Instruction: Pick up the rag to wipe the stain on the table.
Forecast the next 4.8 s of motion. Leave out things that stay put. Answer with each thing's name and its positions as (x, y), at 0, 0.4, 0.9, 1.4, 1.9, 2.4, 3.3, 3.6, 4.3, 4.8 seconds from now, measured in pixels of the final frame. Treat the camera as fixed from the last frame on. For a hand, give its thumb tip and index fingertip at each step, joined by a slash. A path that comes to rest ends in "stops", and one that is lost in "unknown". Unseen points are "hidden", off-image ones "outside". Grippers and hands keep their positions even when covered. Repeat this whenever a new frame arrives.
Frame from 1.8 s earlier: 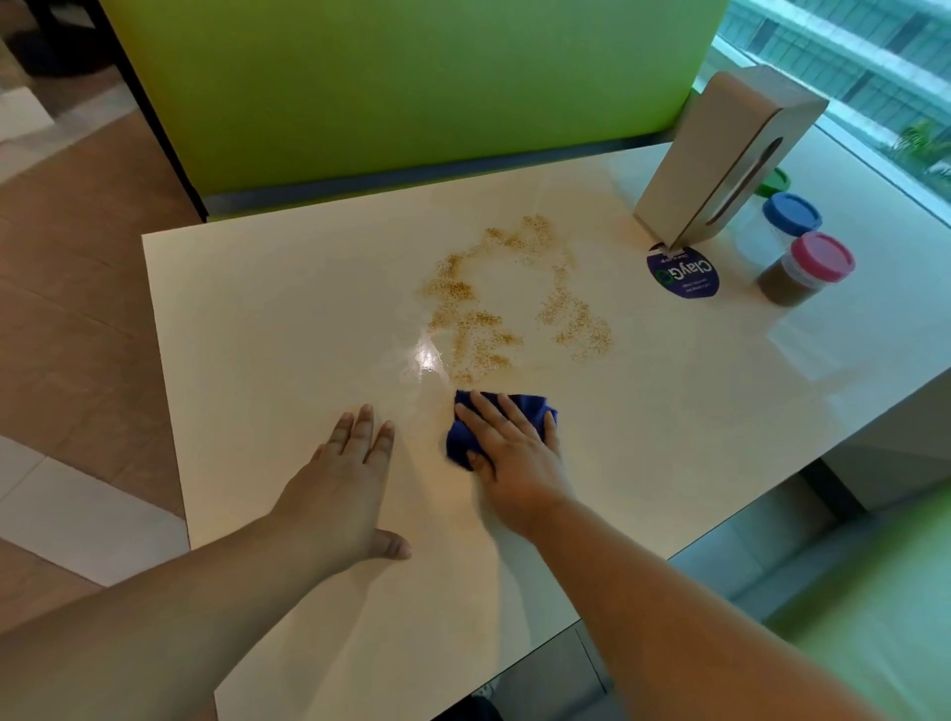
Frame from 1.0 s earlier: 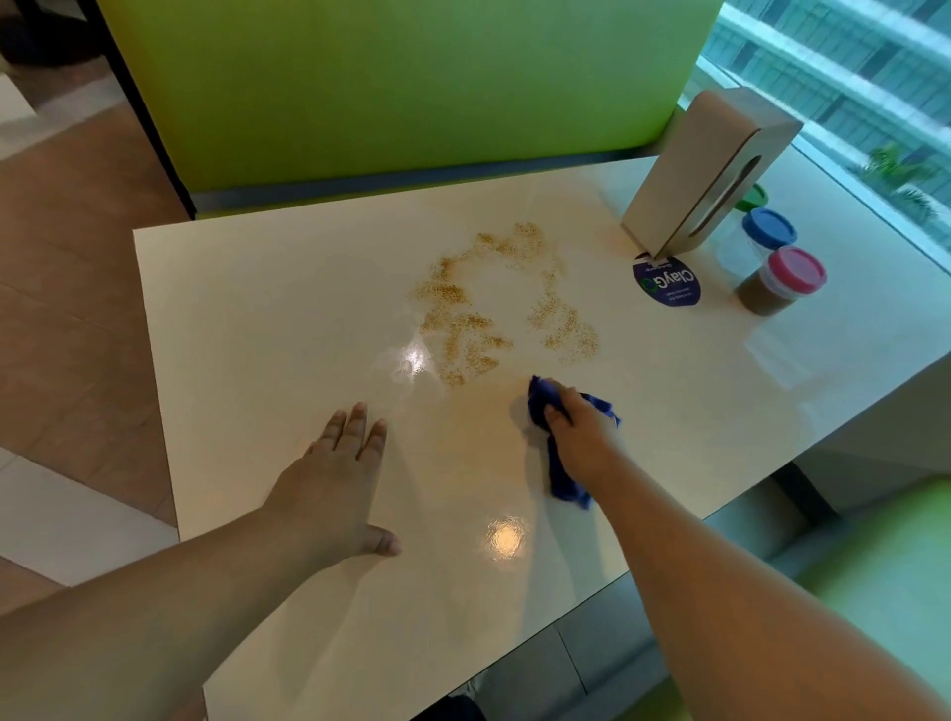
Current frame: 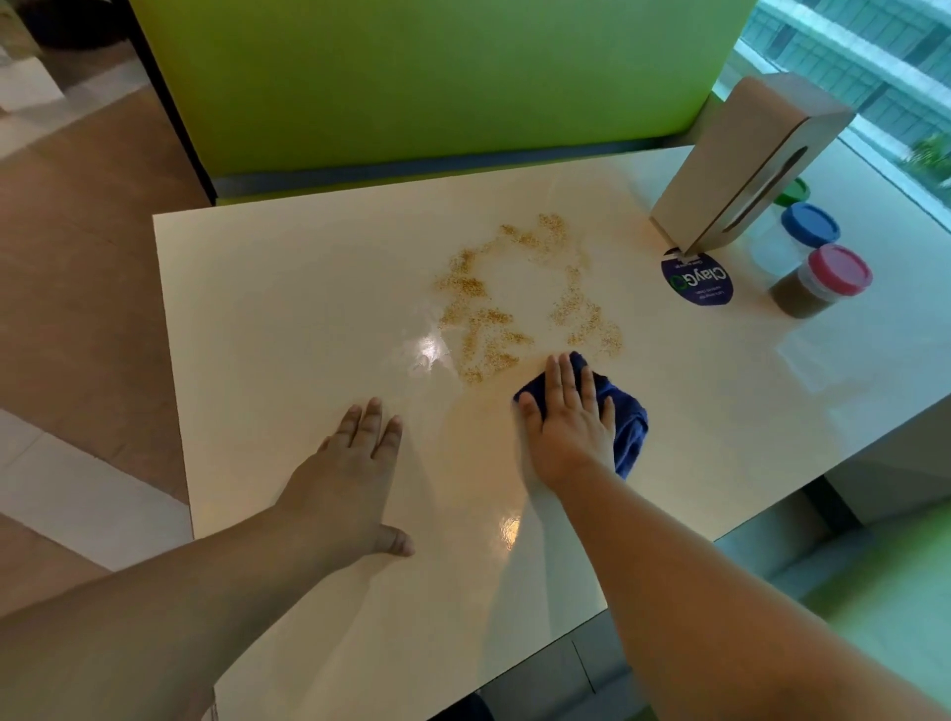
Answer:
dark blue rag: (584, 416) (594, 415) (571, 420) (526, 470) (485, 588) (498, 604) (583, 543) (468, 534) (430, 465) (437, 422)
left hand: (426, 537)/(402, 403) (426, 538)/(399, 403) (427, 539)/(400, 404) (427, 540)/(402, 404) (423, 531)/(400, 408) (323, 464)/(346, 429) (355, 446)/(378, 431) (416, 444)/(435, 429) (493, 436)/(468, 395) (504, 440)/(478, 375)
right hand: (530, 393)/(555, 358) (545, 394)/(561, 360) (511, 405)/(526, 365) (470, 469)/(469, 418) (422, 618)/(405, 554) (445, 653)/(427, 591) (532, 551)/(517, 495) (451, 489)/(456, 423) (629, 414)/(652, 383) (609, 406)/(649, 376)

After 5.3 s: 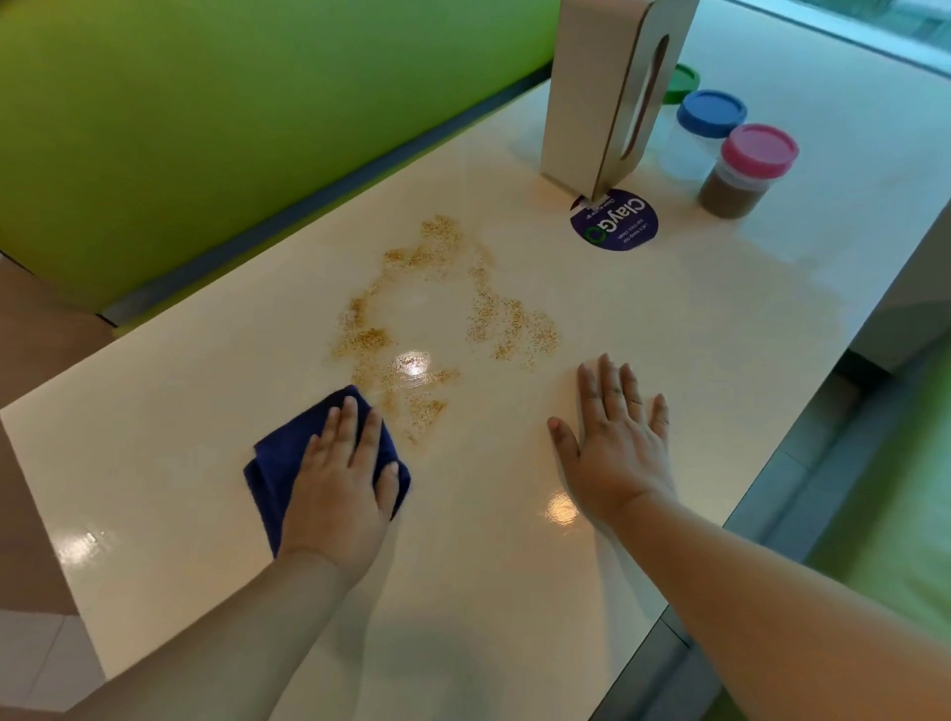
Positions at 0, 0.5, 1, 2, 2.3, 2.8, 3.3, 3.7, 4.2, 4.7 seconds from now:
dark blue rag: (327, 477) (376, 475) (356, 434) (388, 408) (398, 402) (409, 401) (448, 429) (428, 406) (405, 424) (344, 408)
left hand: (391, 457)/(372, 404) (433, 483)/(440, 434) (414, 422)/(408, 379) (445, 398)/(436, 355) (455, 396)/(449, 354) (472, 391)/(457, 347) (511, 433)/(504, 380) (490, 402)/(476, 352) (465, 439)/(469, 383) (402, 406)/(391, 360)

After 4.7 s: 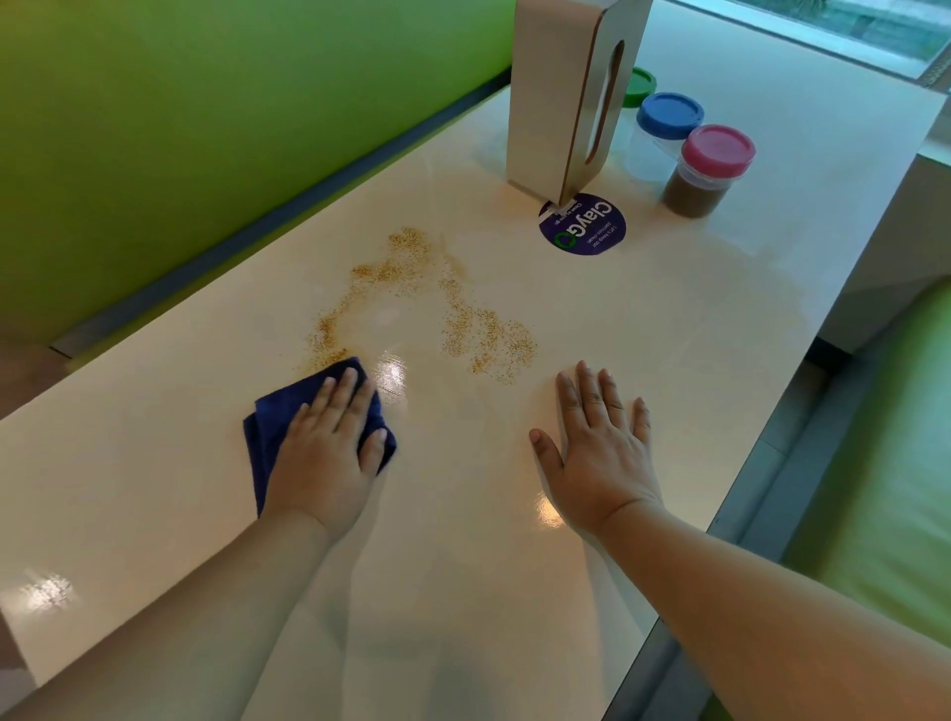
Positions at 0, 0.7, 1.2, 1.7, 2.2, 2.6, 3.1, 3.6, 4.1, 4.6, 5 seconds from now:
dark blue rag: (318, 436) (367, 413) (369, 388) (360, 440) (298, 463) (281, 468) (268, 415) (284, 411) (259, 389) (269, 371) (273, 365)
left hand: (378, 430)/(364, 381) (422, 399)/(414, 354) (423, 375)/(404, 332) (421, 430)/(405, 379) (362, 451)/(344, 401) (345, 455)/(323, 403) (337, 398)/(303, 351) (348, 409)/(335, 357) (321, 369)/(297, 329) (330, 353)/(306, 312) (335, 348)/(313, 308)
right hand: (541, 425)/(570, 368) (541, 425)/(571, 367) (541, 424)/(571, 367) (541, 425)/(570, 368) (541, 425)/(570, 368) (514, 432)/(503, 386) (439, 445)/(425, 387) stops

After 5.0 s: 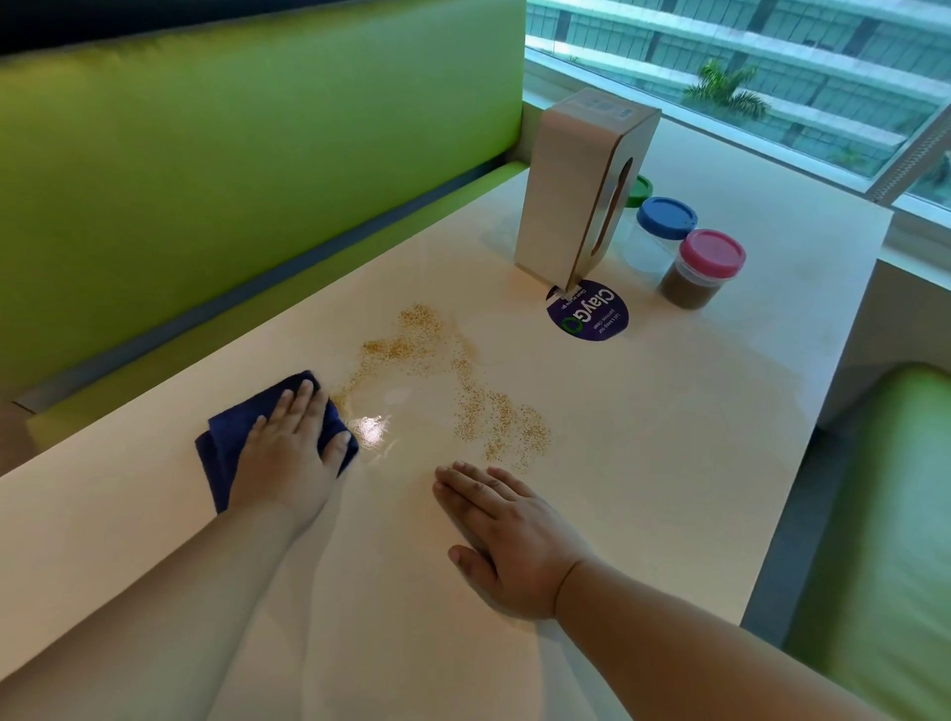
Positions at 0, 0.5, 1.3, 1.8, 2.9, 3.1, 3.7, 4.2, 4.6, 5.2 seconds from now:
dark blue rag: (275, 446) (301, 449) (311, 450) (315, 438) (334, 437) (327, 474) (358, 547) (407, 611) (480, 646) (636, 556)
left hand: (343, 429)/(321, 385) (363, 446)/(349, 397) (370, 448)/(361, 392) (376, 434)/(367, 383) (399, 424)/(380, 379) (391, 478)/(389, 420) (313, 511)/(323, 452) (253, 619)/(267, 551) (280, 653)/(306, 593) (405, 584)/(421, 524)
right hand: (453, 543)/(439, 476) (453, 544)/(440, 477) (454, 542)/(439, 476) (453, 543)/(440, 476) (454, 543)/(439, 477) (454, 541)/(443, 477) (341, 516)/(341, 465) (357, 634)/(333, 560) (431, 663)/(407, 586) (608, 561)/(577, 502)

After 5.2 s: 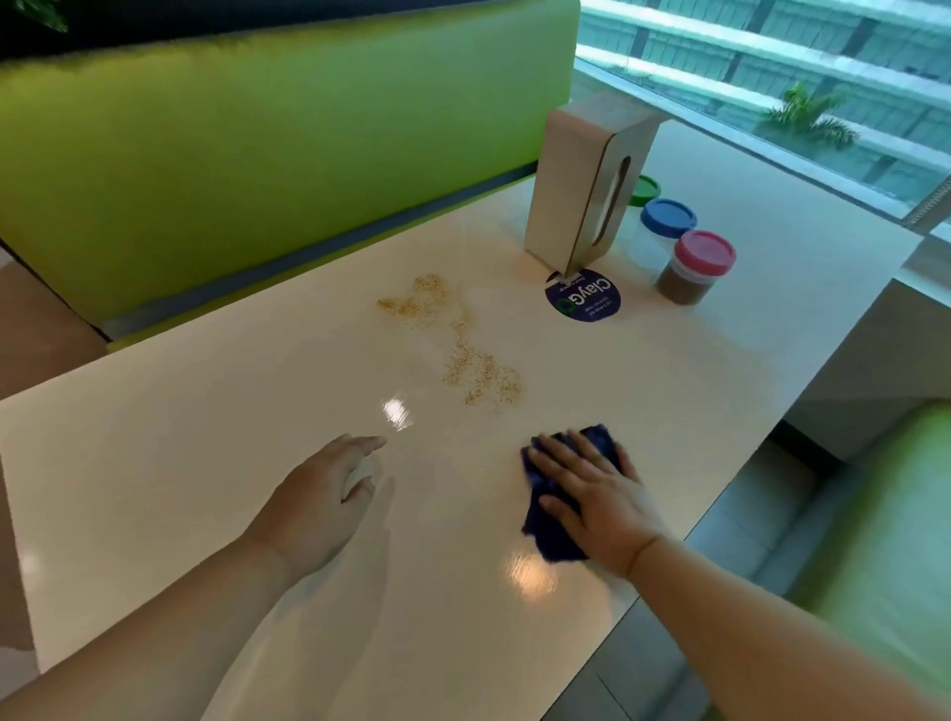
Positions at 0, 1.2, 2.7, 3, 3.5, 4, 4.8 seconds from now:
dark blue rag: (574, 492) (552, 392) (492, 406) (479, 408) (470, 386) (464, 362) (468, 350)
left hand: (373, 474)/(393, 432) (452, 465)/(375, 393) (452, 465)/(377, 391) (451, 465)/(376, 391) (451, 463)/(376, 390) (453, 459)/(377, 390) (387, 403)/(322, 340)
right hand: (547, 490)/(533, 445) (521, 387)/(505, 353) (467, 414)/(439, 387) (449, 419)/(421, 389) (442, 393)/(416, 364) (430, 362)/(414, 332) (449, 346)/(440, 317)

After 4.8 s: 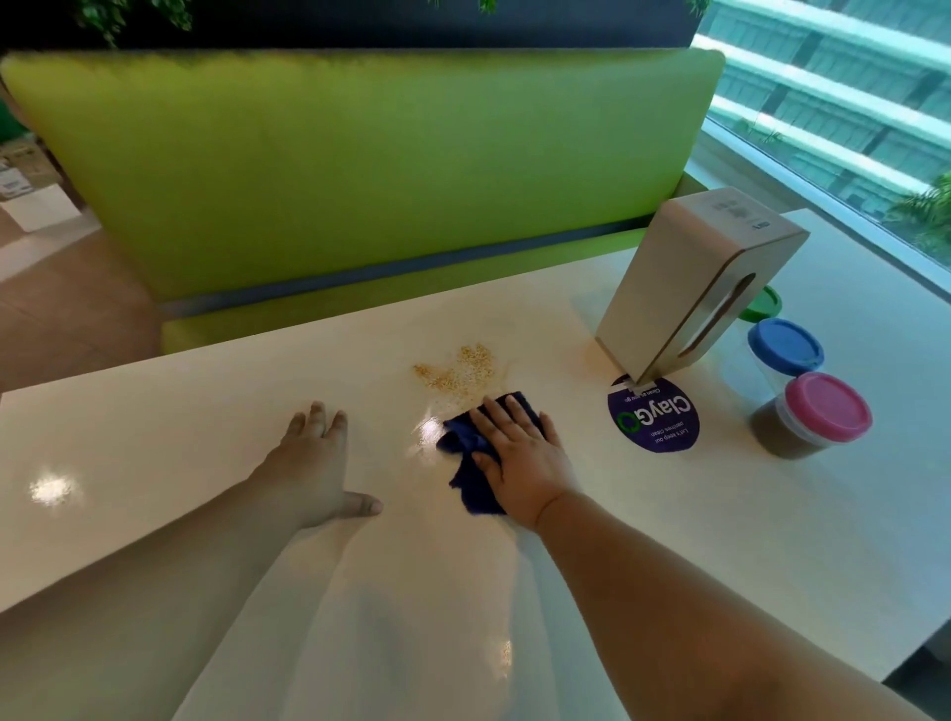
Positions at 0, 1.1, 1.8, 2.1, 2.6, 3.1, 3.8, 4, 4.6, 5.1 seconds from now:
dark blue rag: (499, 452) (483, 422) (490, 420) (475, 401) (477, 394) (421, 380) (476, 391) (470, 368) (477, 372) (512, 314)
left hand: (388, 498)/(340, 401) (391, 497)/(344, 399) (388, 443)/(332, 362) (388, 444)/(334, 362) (389, 443)/(333, 362) (388, 442)/(336, 361) (389, 445)/(336, 363) (388, 444)/(336, 363) (388, 414)/(338, 382) (370, 391)/(312, 327)
right hand: (477, 444)/(478, 403) (448, 412)/(452, 373) (464, 416)/(455, 377) (444, 396)/(446, 358) (451, 387)/(444, 352) (379, 380)/(382, 338) (440, 391)/(428, 356) (428, 363)/(433, 328) (440, 368)/(442, 330) (480, 303)/(496, 277)

